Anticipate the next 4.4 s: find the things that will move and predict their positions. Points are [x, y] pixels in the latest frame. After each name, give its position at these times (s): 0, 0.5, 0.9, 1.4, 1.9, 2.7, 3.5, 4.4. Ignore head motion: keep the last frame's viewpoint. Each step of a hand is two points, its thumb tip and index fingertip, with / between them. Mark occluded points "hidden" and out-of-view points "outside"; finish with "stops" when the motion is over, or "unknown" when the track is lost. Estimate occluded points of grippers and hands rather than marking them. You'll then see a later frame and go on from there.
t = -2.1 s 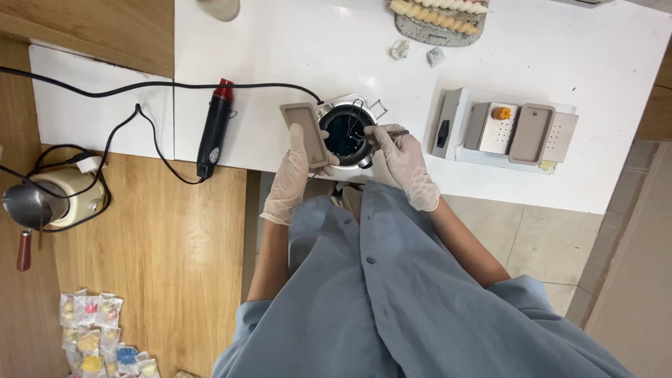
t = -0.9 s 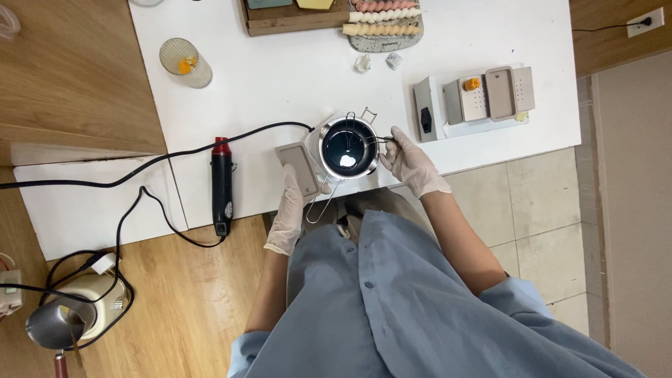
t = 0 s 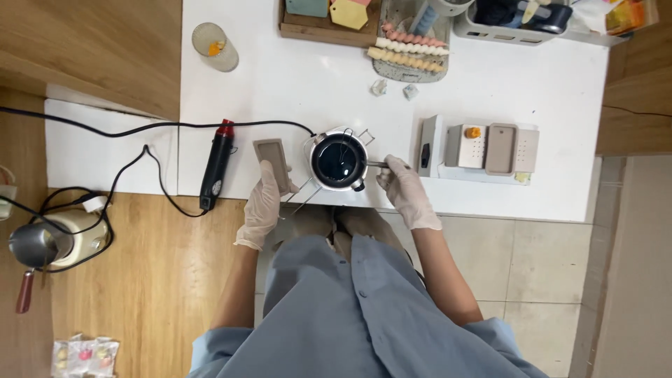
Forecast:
grey rectangular silicone mold: [273, 165] [330, 140] [350, 154] [358, 170] [357, 174] [362, 182] [357, 175] [360, 180]
curved metal tweezers: [382, 165] [397, 192] [390, 199] [377, 212] [371, 212] [366, 220] stops
left hand: [263, 165]/[290, 170] [324, 135]/[349, 128] [348, 154]/[367, 145] [350, 170]/[374, 166] [349, 174]/[352, 179] [352, 184]/[354, 190] [349, 178]/[352, 181] [351, 183]/[351, 185]
right hand: [390, 158]/[388, 160] [384, 190]/[379, 180] [371, 195]/[376, 184] [359, 208]/[362, 195] [356, 209]/[359, 195] [353, 220]/[353, 204] stops

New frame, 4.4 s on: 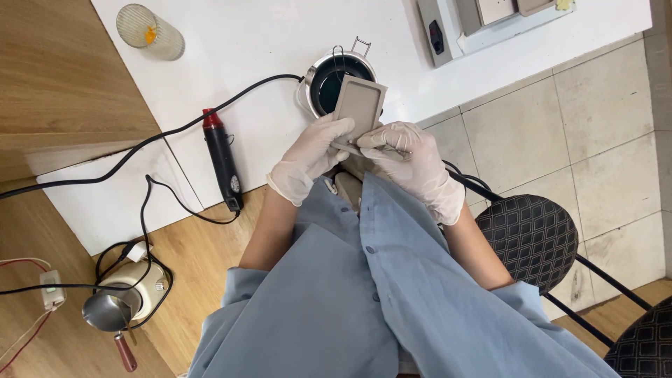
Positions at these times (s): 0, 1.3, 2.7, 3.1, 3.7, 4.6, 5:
grey rectangular silicone mold: [357, 112] [340, 107] [362, 88] [345, 70] [328, 74] [298, 71] [294, 75]
curved metal tweezers: [382, 149] [373, 147] [385, 110] [381, 105] [390, 110] [390, 92] [388, 87]
left hand: [350, 120]/[350, 122] [338, 116]/[348, 114] [344, 105]/[362, 49] [334, 88]/[349, 48] [324, 70]/[350, 63] [303, 62]/[323, 54] [297, 64]/[318, 57]
right hand: [365, 153]/[363, 141] [357, 142]/[361, 132] [367, 108]/[374, 99] [369, 104]/[367, 99] [385, 109]/[383, 102] [408, 83]/[397, 86] [404, 77]/[390, 83]

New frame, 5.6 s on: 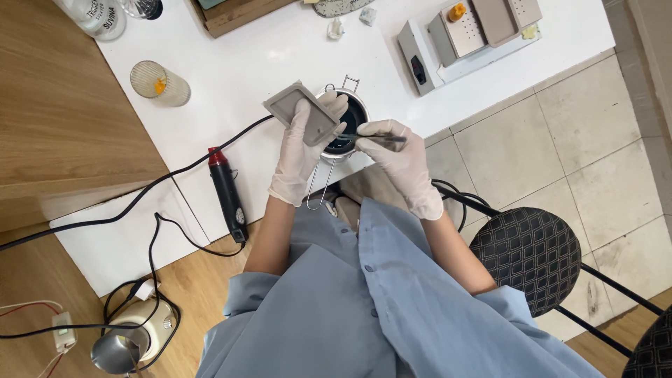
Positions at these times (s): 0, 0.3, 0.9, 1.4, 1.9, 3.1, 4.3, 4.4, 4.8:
grey rectangular silicone mold: [302, 114] [309, 115] [309, 110] [306, 119] [311, 149] [343, 145] [344, 155] [346, 155] [348, 147]
curved metal tweezers: [373, 136] [367, 146] [373, 149] [379, 143] [373, 153] [364, 157] [375, 143] [375, 143] [365, 145]
left hand: [302, 101]/[331, 96] [306, 103]/[341, 99] [303, 98]/[341, 90] [342, 133]/[310, 82] [279, 127]/[296, 118] [319, 130]/[327, 85] [325, 122]/[354, 91] [326, 124]/[353, 92] [332, 131]/[337, 88]
right hand: [362, 143]/[362, 131] [355, 146]/[357, 138] [361, 146]/[365, 137] [370, 145]/[374, 135] [361, 155]/[365, 143] [350, 152]/[354, 144] [367, 147]/[371, 136] [367, 146]/[372, 136] [357, 147]/[364, 140]

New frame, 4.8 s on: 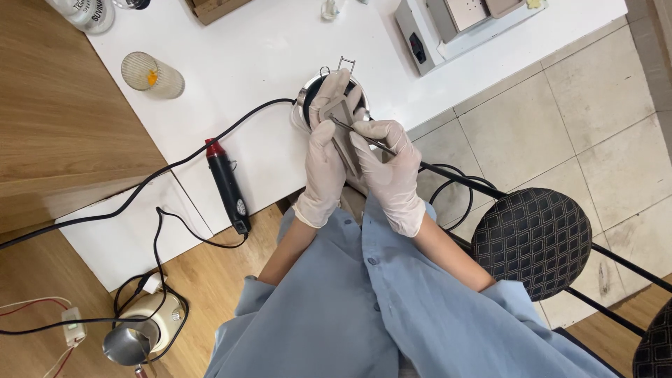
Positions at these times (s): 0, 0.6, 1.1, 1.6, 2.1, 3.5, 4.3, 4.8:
grey rectangular silicone mold: [345, 139] [347, 134] [339, 133] [327, 130] [327, 133] [336, 97] [322, 109] [324, 110]
curved metal tweezers: [363, 135] [364, 135] [372, 125] [365, 124] [367, 125] [373, 121] [370, 121] [361, 119]
left hand: [328, 122]/[331, 77] [345, 135]/[338, 101] [335, 124]/[332, 91] [312, 104]/[337, 85] [318, 104]/[354, 92] [343, 110]/[355, 75] [320, 79]/[341, 75] [334, 94]/[348, 102]
right hand: [355, 137]/[362, 130] [355, 134]/[362, 133] [361, 118]/[364, 115] [357, 126]/[363, 116] [356, 128]/[362, 119] [368, 127]/[373, 116] [364, 127]/[369, 115] [352, 124]/[353, 113]

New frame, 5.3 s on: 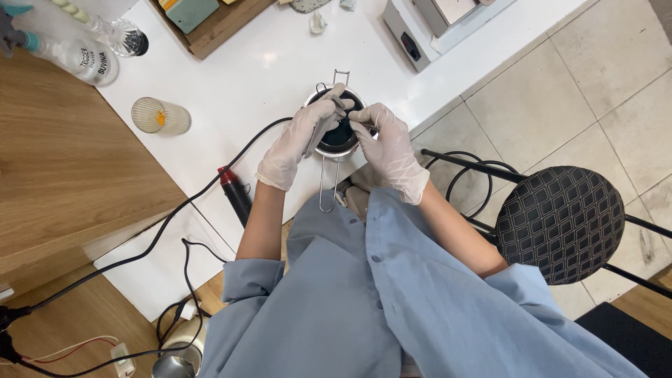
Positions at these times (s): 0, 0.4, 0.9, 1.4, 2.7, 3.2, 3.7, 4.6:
grey rectangular silicone mold: [321, 127] [321, 126] [323, 123] [323, 120] [335, 109] [330, 112] [326, 113] [338, 97]
curved metal tweezers: [360, 124] [358, 126] [357, 130] [355, 138] [362, 114] [360, 128] [360, 133] [359, 125]
left hand: [326, 103]/[341, 89] [319, 103]/[341, 118] [315, 101]/[339, 86] [315, 93]/[339, 79] [335, 91]/[346, 72] [338, 101]/[346, 82] [337, 95]/[347, 86] [347, 93]/[357, 74]
right hand: [352, 124]/[356, 117] [349, 128]/[351, 121] [347, 133]/[350, 125] [346, 139]/[346, 133] [356, 117]/[361, 111] [348, 127]/[352, 122] [351, 135]/[353, 128] [351, 130]/[352, 122]

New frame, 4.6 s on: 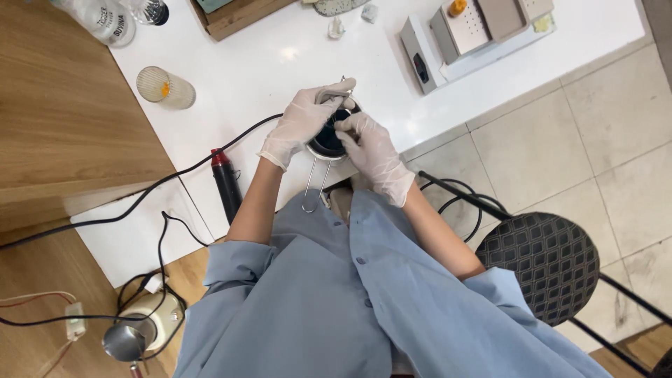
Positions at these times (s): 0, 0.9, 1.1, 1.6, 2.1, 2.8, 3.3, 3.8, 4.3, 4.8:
grey rectangular silicone mold: [332, 102] [298, 112] [288, 117] [382, 90] [531, 5] [530, 15] [541, 7] [531, 5] stops
curved metal tweezers: [349, 131] [349, 114] [341, 110] [494, 83] outside outside outside outside outside [396, 131]
left hand: [340, 99]/[353, 82] [291, 88]/[313, 70] [268, 87]/[295, 73] [378, 37]/[393, 25] outside outside outside outside outside unknown
right hand: [340, 135]/[342, 128] [340, 121]/[341, 113] [339, 118]/[334, 107] [486, 93]/[485, 80] outside outside outside outside outside [401, 138]/[388, 131]

